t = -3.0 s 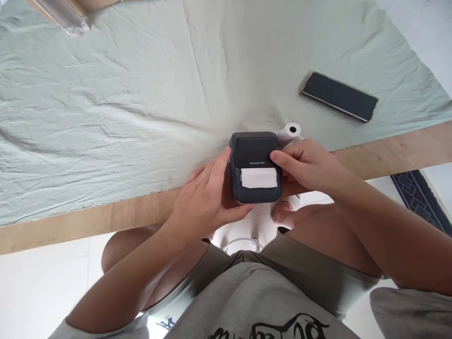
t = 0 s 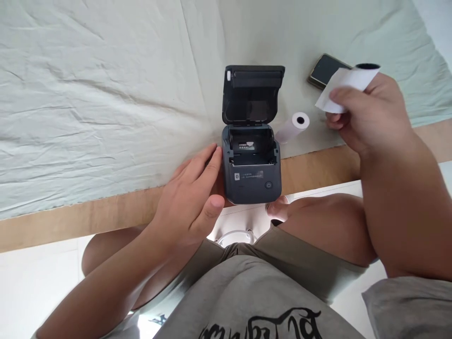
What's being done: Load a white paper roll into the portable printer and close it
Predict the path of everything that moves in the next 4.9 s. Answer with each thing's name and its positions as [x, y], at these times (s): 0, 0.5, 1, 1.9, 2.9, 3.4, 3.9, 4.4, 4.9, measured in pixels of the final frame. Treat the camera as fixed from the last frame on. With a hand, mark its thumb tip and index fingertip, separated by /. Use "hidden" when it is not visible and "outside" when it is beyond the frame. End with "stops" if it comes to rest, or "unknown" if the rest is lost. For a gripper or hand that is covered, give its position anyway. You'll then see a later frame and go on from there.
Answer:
dark portable printer with hinged lid: [251, 153] [251, 153] [251, 153] [251, 153] [249, 155] [251, 157] [252, 162] stops
white paper roll with wide black core: [351, 85] [323, 103] [326, 106] stops
white paper roll with narrow core: [294, 126] [294, 126] [292, 122] hidden [250, 163] [255, 165] [256, 178] stops
left hand: [223, 207]/[225, 143] [224, 203]/[226, 143] [226, 201]/[223, 146] [228, 201]/[222, 149] [235, 182]/[226, 148] [244, 182]/[226, 136] [245, 187]/[229, 125] [249, 197]/[239, 145] [249, 205]/[225, 147]
right hand: [323, 97]/[331, 96] [310, 115]/[321, 90] [285, 135]/[280, 110] unknown

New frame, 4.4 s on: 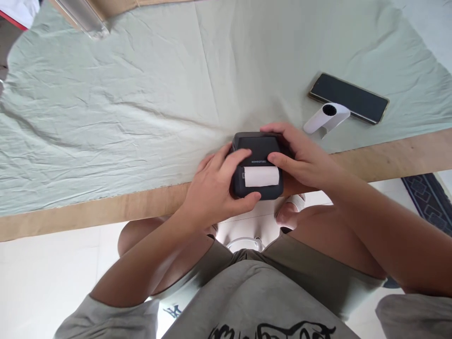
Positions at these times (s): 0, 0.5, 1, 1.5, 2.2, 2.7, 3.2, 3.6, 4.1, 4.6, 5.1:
dark portable printer with hinged lid: [258, 166] [258, 165] [259, 166] [256, 160] stops
white paper roll with wide black core: [325, 117] [325, 117] [325, 117] [325, 117] [325, 117] [325, 117] [327, 116] [328, 116] [329, 116] [301, 126] [260, 140]
white paper roll with narrow core: [261, 176] [261, 176] [261, 176] [261, 176] [254, 155] [343, 62] [291, 105] [284, 113] stops
left hand: [255, 194]/[247, 150] [255, 203]/[235, 151] [254, 201]/[234, 151] [253, 197]/[233, 153] [252, 197]/[234, 154] stops
right hand: [265, 156]/[256, 133] [279, 166]/[264, 130] [276, 154]/[267, 130] [272, 126]/[282, 128] [261, 155]/[259, 151] [312, 82]/[312, 81] [282, 120]/[287, 95] [284, 128]/[287, 89] [303, 129]/[317, 105] unknown

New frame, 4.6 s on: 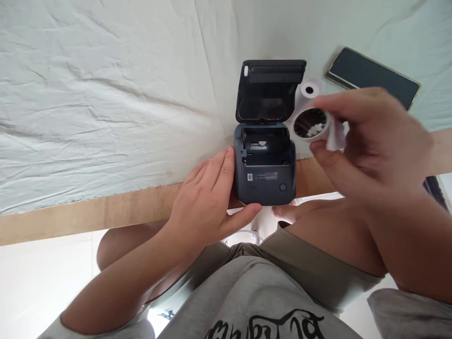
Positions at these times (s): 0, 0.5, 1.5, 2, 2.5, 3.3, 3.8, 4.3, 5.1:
white paper roll with wide black core: [319, 115] [269, 133] [264, 158] [270, 164] [270, 165] [271, 178] stops
left hand: [257, 202]/[241, 148] [259, 207]/[240, 149] [259, 169]/[252, 115] [261, 181]/[240, 111] [258, 180]/[240, 110] [250, 149]/[242, 120] [247, 150]/[245, 134] [249, 200]/[239, 150] [256, 207]/[241, 142]

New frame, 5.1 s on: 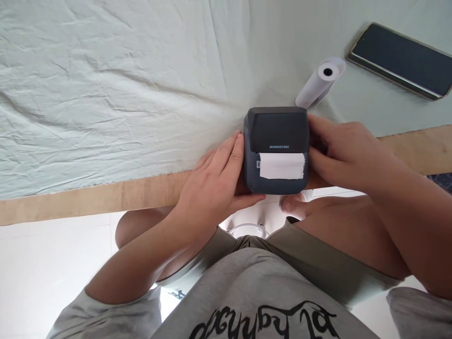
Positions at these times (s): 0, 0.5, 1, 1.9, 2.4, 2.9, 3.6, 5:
dark portable printer with hinged lid: [277, 150] [274, 149] [274, 147] [276, 138] stops
white paper roll with wide black core: [282, 166] [282, 166] [282, 166] [282, 166] [277, 139] [318, 116] [380, 80] [390, 67]
white paper roll with narrow core: [319, 83] [319, 83] [319, 83] [319, 83] [319, 83] [319, 83] [319, 83] [329, 119]
left hand: [264, 196]/[250, 130] [261, 193]/[251, 134] [253, 183]/[245, 127] [228, 146]/[211, 182] [243, 172]/[187, 189] [242, 169]/[196, 187] [240, 165]/[211, 183] [240, 167]/[214, 186]
right hand: [301, 152]/[282, 135] [302, 151]/[281, 136] [298, 144]/[290, 106] [289, 114]/[292, 124] [280, 136]/[267, 129] unknown

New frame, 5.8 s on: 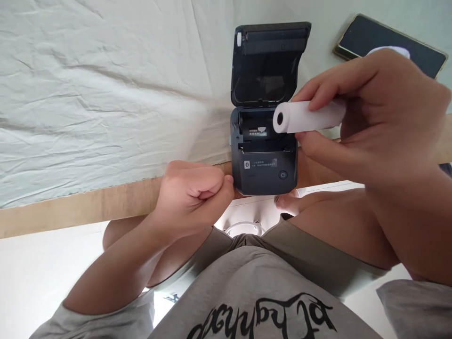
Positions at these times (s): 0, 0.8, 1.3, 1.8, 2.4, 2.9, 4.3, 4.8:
dark portable printer with hinged lid: [264, 137] [264, 137] [264, 137] [263, 137] [265, 147] stops
white paper roll with narrow core: [308, 116] [263, 118] [261, 149] [266, 153] [268, 167] [270, 163] stops
left hand: [219, 177]/[188, 202] [216, 179]/[180, 207] [232, 152]/[215, 159] [253, 166]/[241, 116] [253, 169]/[233, 102] [253, 174]/[256, 132] [264, 194]/[237, 133] [261, 191]/[243, 137]
right hand: [295, 130]/[299, 118] [266, 122]/[269, 125] [271, 163]/[280, 177] [304, 124]/[312, 104] [293, 109]/[309, 93] [276, 141]/[271, 112] [285, 147]/[274, 97] [285, 152]/[272, 93]

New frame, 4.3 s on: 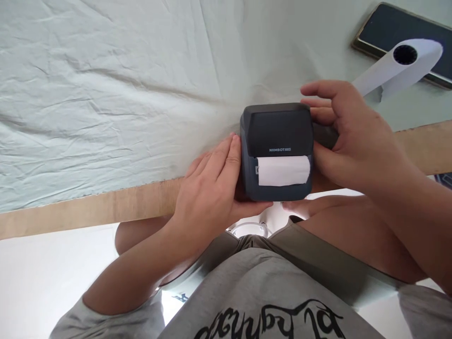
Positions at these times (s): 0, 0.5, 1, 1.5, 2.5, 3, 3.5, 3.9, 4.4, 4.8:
dark portable printer with hinged lid: [277, 152] [278, 152] [278, 152] [277, 142] stops
white paper roll with wide black core: [394, 68] [394, 68] [394, 68] [394, 68] [394, 68] [394, 68] [394, 68] [391, 72] [399, 78] [316, 127]
white paper roll with narrow core: [283, 170] [283, 170] [283, 170] [283, 170] hidden [345, 70] [324, 87] stops
left hand: [275, 198]/[247, 135] [271, 195]/[253, 139] [255, 186]/[241, 135] [241, 177]/[234, 151] [223, 178]/[189, 204] [227, 180]/[190, 202] [228, 178]/[193, 202] [232, 178]/[198, 206] [233, 173]/[199, 202] [244, 178]/[211, 203]
right hand: [298, 149]/[287, 96] [297, 154]/[285, 92] [294, 141]/[297, 113] [329, 71]/[317, 67] unknown

